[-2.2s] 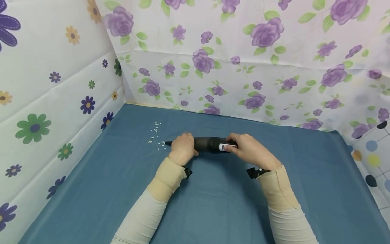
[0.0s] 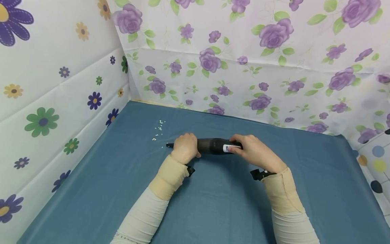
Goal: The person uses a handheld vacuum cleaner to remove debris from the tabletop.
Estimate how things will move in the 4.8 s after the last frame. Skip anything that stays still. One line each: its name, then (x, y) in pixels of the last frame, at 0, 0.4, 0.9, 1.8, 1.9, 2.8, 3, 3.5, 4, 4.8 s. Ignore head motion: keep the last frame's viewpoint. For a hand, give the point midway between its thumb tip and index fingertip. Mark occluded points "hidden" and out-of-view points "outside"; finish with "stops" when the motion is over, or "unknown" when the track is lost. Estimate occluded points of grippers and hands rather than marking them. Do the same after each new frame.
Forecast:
black handheld vacuum cleaner: (210, 146) (209, 145) (209, 146) (212, 147) (210, 147) (199, 145) (197, 144) (197, 144) (195, 145) (200, 141)
left hand: (195, 147) (194, 147) (194, 148) (196, 149) (195, 150) (184, 146) (182, 145) (181, 145) (180, 145) (185, 142)
right hand: (224, 146) (223, 146) (223, 146) (226, 147) (224, 147) (212, 147) (209, 146) (209, 147) (208, 147) (212, 144)

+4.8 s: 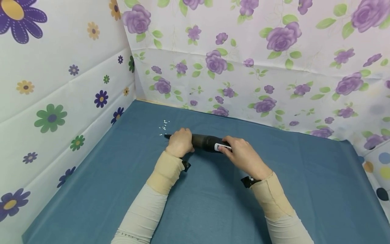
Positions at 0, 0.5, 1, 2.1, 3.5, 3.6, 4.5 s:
left hand: (189, 142) (189, 141) (190, 140) (188, 137) stops

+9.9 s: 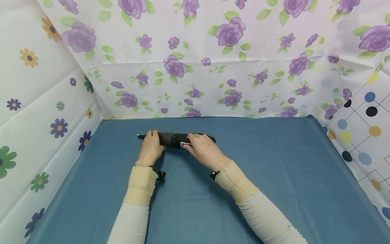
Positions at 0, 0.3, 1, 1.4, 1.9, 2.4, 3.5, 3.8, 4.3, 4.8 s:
black handheld vacuum cleaner: (173, 140) (173, 139) (178, 137) (176, 137) (173, 137) (172, 137) (176, 135) (178, 134) (181, 135) (182, 136)
right hand: (184, 143) (184, 142) (187, 140) (186, 140) (182, 140) (181, 139) (184, 136) (186, 135) (189, 136) (192, 137)

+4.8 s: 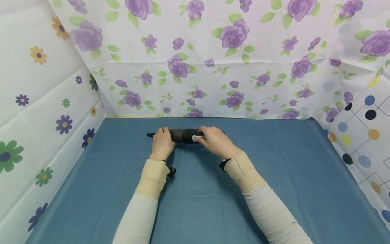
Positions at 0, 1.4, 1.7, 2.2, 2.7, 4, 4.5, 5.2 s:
black handheld vacuum cleaner: (185, 136) (187, 136) (187, 136) (197, 135) (207, 135) (218, 129) stops
left hand: (170, 136) (171, 134) (172, 135) (181, 137) (192, 138) (203, 130) (200, 128) (199, 129)
right hand: (194, 137) (198, 139) (199, 138) (211, 134) (222, 133) (232, 129) (230, 129) (229, 131)

